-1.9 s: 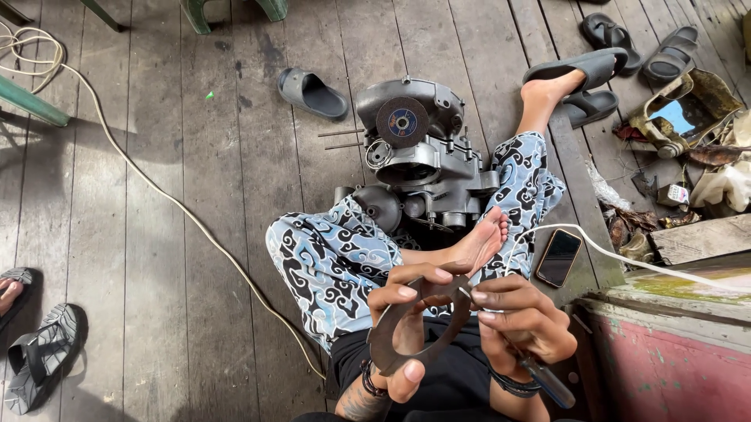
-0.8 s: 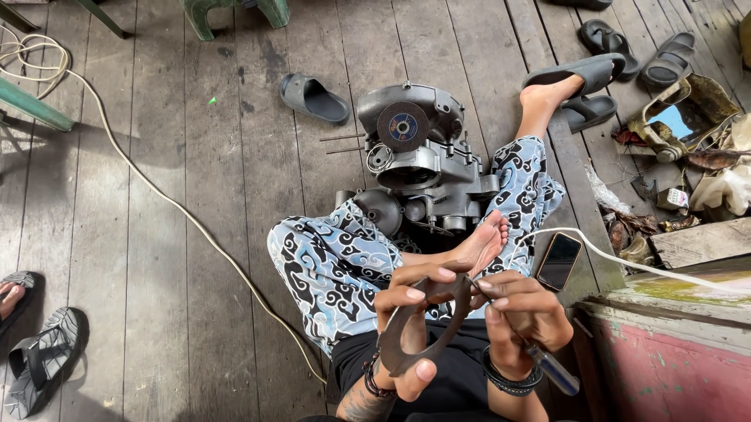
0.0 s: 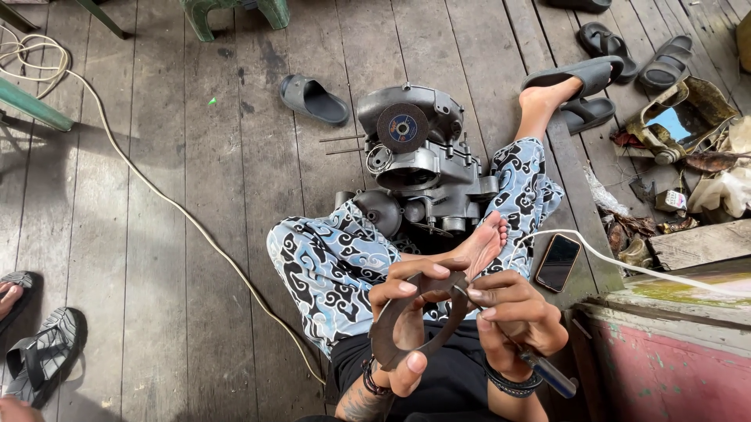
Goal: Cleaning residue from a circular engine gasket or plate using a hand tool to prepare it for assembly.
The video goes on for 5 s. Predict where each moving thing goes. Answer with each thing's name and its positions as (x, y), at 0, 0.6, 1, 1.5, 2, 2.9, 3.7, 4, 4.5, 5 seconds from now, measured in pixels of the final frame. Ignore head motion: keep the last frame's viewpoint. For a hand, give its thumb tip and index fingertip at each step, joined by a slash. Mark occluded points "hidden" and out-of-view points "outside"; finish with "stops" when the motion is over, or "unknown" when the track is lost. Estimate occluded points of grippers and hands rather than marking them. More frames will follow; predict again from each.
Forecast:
screwdriver with clear handle: (524, 349) (529, 336) (525, 343) (546, 341) (549, 348) (561, 355) (553, 356) (551, 361) (559, 355) (553, 353)
left hand: (426, 353)/(415, 287) (419, 345)/(410, 278) (401, 339)/(403, 269) (412, 344)/(409, 278) (417, 352)/(416, 286) (424, 361)/(425, 294) (418, 359)/(419, 293) (419, 359)/(420, 295) (420, 362)/(424, 295) (412, 346)/(424, 277)
right hand: (480, 316)/(493, 313) (490, 304)/(500, 295) (486, 312)/(492, 304) (488, 315)/(494, 306) (498, 320)/(518, 313) (510, 321)/(527, 322) (507, 322)/(522, 322) (507, 320)/(526, 325) (513, 317)/(531, 320) (503, 319)/(521, 321)

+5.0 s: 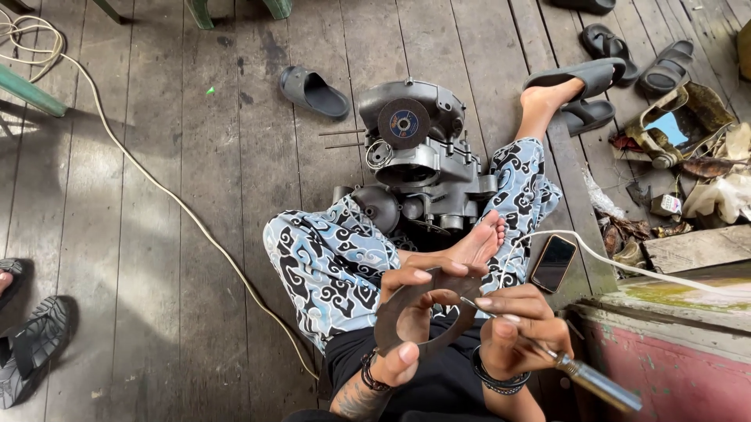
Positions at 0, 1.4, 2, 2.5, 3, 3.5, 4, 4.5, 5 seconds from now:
screwdriver with clear handle: (555, 355) (543, 343) (532, 349) (543, 350) (530, 352) (538, 353) (540, 352) (530, 356) (538, 355)
left hand: (417, 344)/(430, 276) (435, 341)/(449, 252) (434, 341)/(447, 250) (438, 349)/(455, 259) (433, 344)/(447, 255) (436, 347)/(450, 258) (436, 351)/(456, 260) (434, 343)/(449, 256) (438, 348)/(455, 258)
right hand: (506, 320)/(523, 323) (487, 298)/(497, 298) (480, 296)/(480, 301) (486, 299)/(492, 298) (476, 305)/(478, 306) (484, 305)/(494, 303) (488, 305)/(495, 302) (481, 308)/(481, 305) (489, 306)/(496, 308)

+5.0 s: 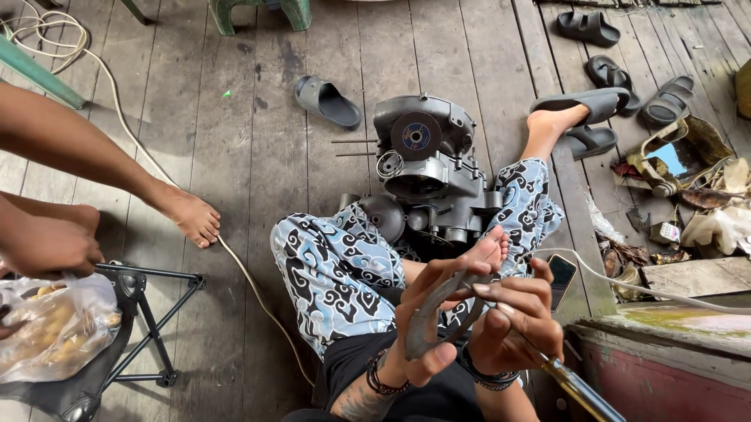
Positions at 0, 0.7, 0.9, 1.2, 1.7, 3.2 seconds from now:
left hand: (452, 349)/(471, 263) (453, 351)/(473, 266) (451, 351)/(478, 269) (453, 354)/(475, 268) (446, 353)/(487, 278) (460, 361)/(490, 283)
right hand: (500, 312)/(507, 315) (499, 315)/(506, 317) (498, 315)/(495, 315) (501, 313)/(510, 315) (498, 334)/(497, 329) (515, 333)/(528, 326)

